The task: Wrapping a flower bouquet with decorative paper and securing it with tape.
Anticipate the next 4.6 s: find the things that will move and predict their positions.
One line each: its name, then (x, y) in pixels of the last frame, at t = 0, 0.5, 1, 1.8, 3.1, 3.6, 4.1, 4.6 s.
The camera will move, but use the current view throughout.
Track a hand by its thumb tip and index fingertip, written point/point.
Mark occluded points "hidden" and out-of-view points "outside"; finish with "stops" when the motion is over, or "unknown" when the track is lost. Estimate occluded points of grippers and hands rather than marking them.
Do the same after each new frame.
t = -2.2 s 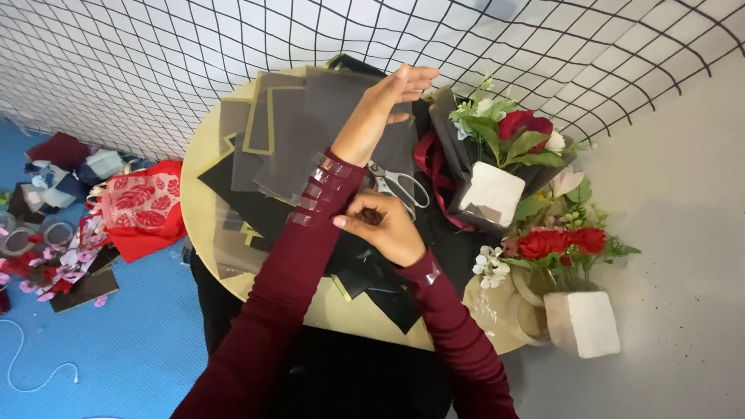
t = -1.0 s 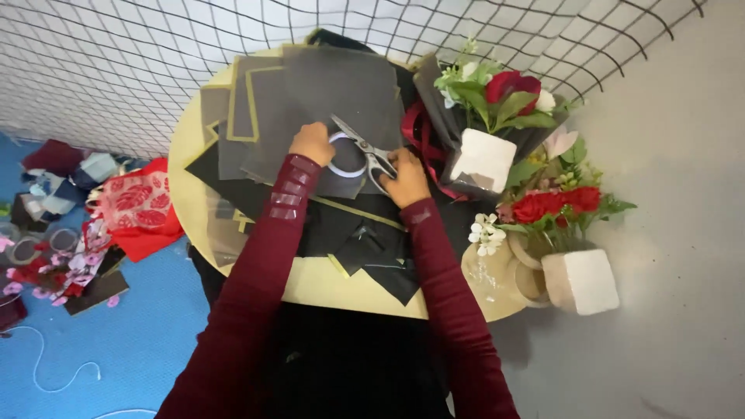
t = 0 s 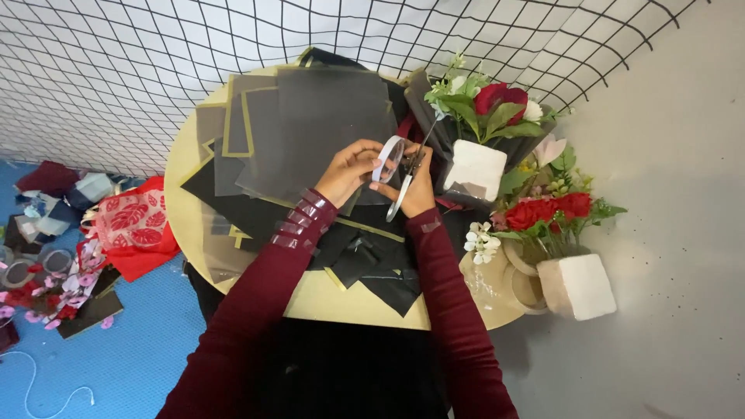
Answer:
silver scissors: (414, 169) (414, 165) (408, 167) (394, 168) (390, 172) (386, 173) (386, 171) (393, 168)
left hand: (382, 163)/(387, 147) (384, 173)/(395, 148) (382, 165)/(392, 152) (380, 161)/(385, 162) (377, 153)/(376, 161) (368, 153)/(366, 167) (364, 154)/(366, 165) (374, 159)/(380, 160)
right hand: (371, 182)/(410, 152) (373, 180)/(410, 151) (370, 185)/(406, 152) (368, 191)/(397, 157) (370, 193)/(390, 160) (367, 192)/(385, 161) (375, 185)/(386, 160) (376, 187)/(395, 157)

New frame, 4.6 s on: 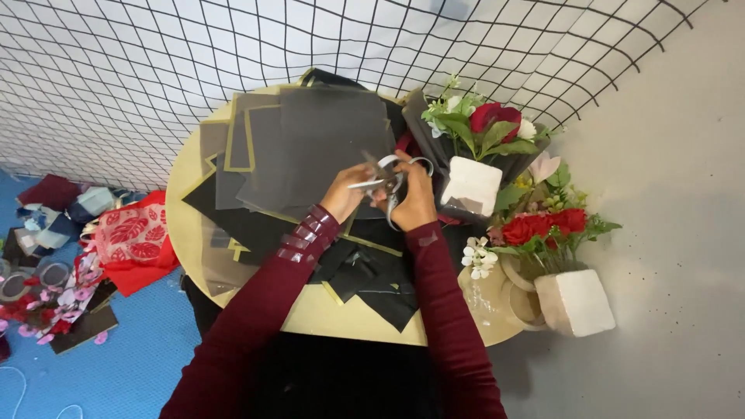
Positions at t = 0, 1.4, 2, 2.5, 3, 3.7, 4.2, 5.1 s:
roll of clear tape with white core: (385, 173) (372, 177) (377, 203) (385, 182) (370, 219) (387, 211) (379, 204) (366, 198)
silver scissors: (392, 183) (408, 183) (404, 185) (404, 178) (412, 179) (420, 192) (404, 179) (466, 194)
left hand: (374, 174)/(380, 175) (347, 154)/(351, 158) (375, 179)/(373, 182) (397, 131)/(394, 144) (419, 141)/(419, 135) (419, 149)/(428, 99) (404, 127)/(389, 81) (388, 111)/(397, 93)
right hand: (375, 201)/(394, 172) (382, 187)/(405, 169) (386, 186)/(409, 173) (394, 186)/(402, 175) (376, 184)/(401, 175) (385, 181)/(412, 184) (378, 192)/(400, 183) (464, 249)/(448, 179)

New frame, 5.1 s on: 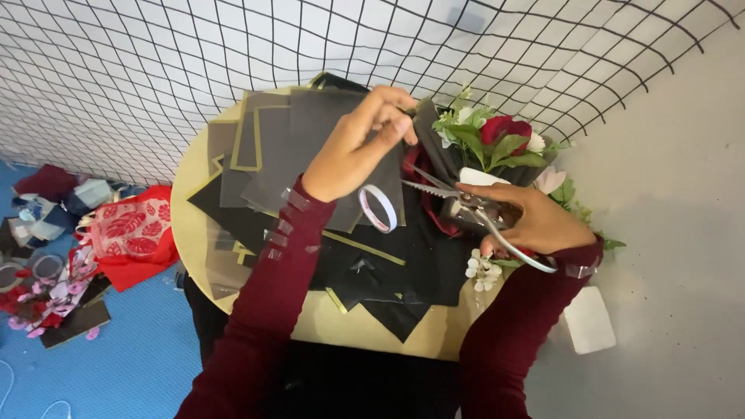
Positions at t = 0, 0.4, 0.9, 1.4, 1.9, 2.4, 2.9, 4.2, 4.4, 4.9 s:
roll of clear tape with white core: (377, 207) (384, 204) (384, 207) (382, 208) (387, 207) (392, 208) (387, 203) (396, 212) (405, 208) (389, 204)
silver scissors: (475, 206) (466, 200) (467, 200) (471, 187) (462, 205) (467, 201) (479, 203) (468, 206) (478, 196) (448, 200)
left hand: (404, 122)/(414, 104) (422, 144)/(433, 132) (414, 137)/(427, 114) (416, 167)/(417, 79) (421, 159)/(412, 77) (424, 183)/(408, 70) (409, 161)/(387, 50) (421, 201)/(427, 82) (415, 191)/(419, 78) (408, 177)/(415, 96)
right hand: (472, 261)/(457, 190) (461, 255)/(447, 188) (466, 253)/(458, 200) (473, 234)/(466, 185) (459, 254)/(451, 209) (464, 247)/(455, 201) (475, 262)/(472, 208) (462, 258)/(452, 206) (466, 255)/(457, 202) (440, 250)/(437, 199)

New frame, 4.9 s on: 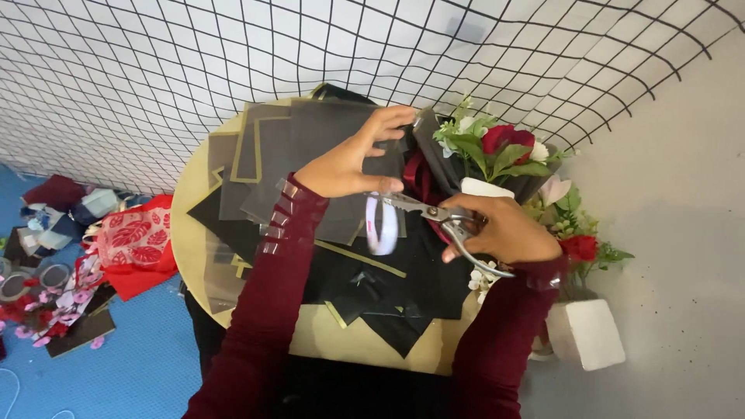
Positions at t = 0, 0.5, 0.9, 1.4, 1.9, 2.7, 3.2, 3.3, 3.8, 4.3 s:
roll of clear tape with white core: (381, 223) (343, 207) stops
silver scissors: (443, 218) (429, 203) (386, 205) (371, 210) stops
left hand: (406, 190)/(412, 108) (401, 163)/(391, 101) (412, 156)/(385, 73) (424, 142)/(396, 74) (364, 101)/(347, 71) (365, 105)/(349, 84) (373, 134)/(394, 114) (374, 151)/(406, 119) (386, 159)/(425, 134) (375, 143)/(401, 117)
right hand: (441, 263)/(437, 210) (429, 225)/(426, 201) (380, 213)/(394, 202) (415, 159)/(414, 156) (338, 243)/(341, 239) (308, 252)/(324, 255) (397, 182)/(405, 185) (433, 166)/(436, 164) (423, 161)/(425, 162) (401, 197)/(396, 188)

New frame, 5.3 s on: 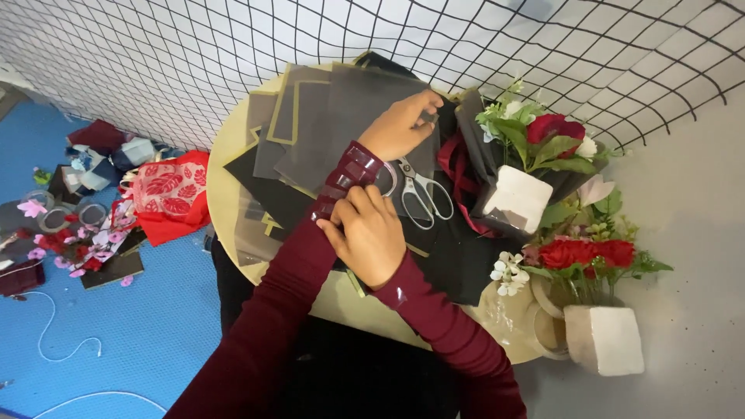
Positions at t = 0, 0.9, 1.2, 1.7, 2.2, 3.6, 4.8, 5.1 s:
roll of clear tape with white core: (376, 177) (376, 177) (376, 177) (376, 177) (376, 177) (376, 177) (411, 185) (431, 185)
left hand: (432, 124)/(440, 105) (450, 99)/(473, 84) (452, 98)/(474, 66) (385, 52)/(410, 18) (401, 59)/(423, 42) (417, 98)/(436, 51) (416, 177)/(418, 167) (429, 173)/(433, 168)
right hand: (321, 224)/(342, 227) (468, 141)/(471, 135) (468, 146)/(468, 145) (346, 240)/(355, 241) (326, 236)/(341, 237) (318, 250)/(329, 255) (394, 209)/(434, 158) (405, 208)/(458, 154)

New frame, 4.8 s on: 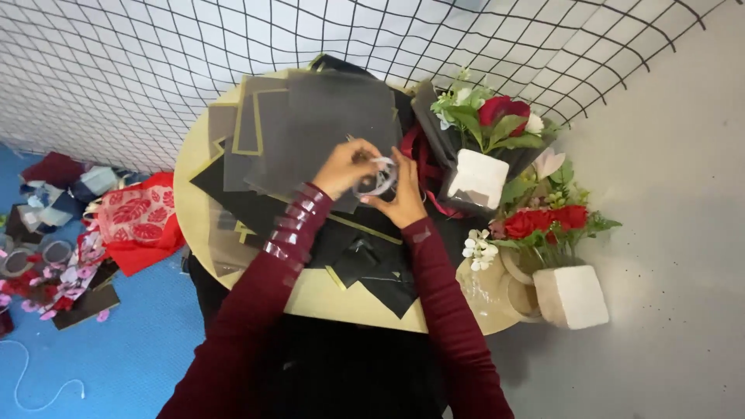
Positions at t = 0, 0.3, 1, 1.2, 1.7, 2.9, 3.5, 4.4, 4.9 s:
roll of clear tape with white core: (376, 176) (394, 174) (402, 173) (404, 171) (400, 173) (397, 174) (388, 175) (387, 187) (383, 171)
left hand: (379, 167)/(380, 157) (391, 161)/(394, 156) (403, 177)/(406, 171) (401, 178)/(407, 163) (391, 171)/(395, 171) (388, 163)/(394, 163) (387, 159)/(388, 159) (416, 129)/(410, 129) (400, 130)/(402, 128)
right hand: (362, 200)/(394, 147) (372, 198)/(415, 140) (383, 191)/(412, 146) (383, 190)/(412, 147) (382, 195)/(413, 149) (380, 196)/(403, 148) (368, 202)/(394, 147) (371, 185)/(381, 154) (396, 185)/(417, 150)

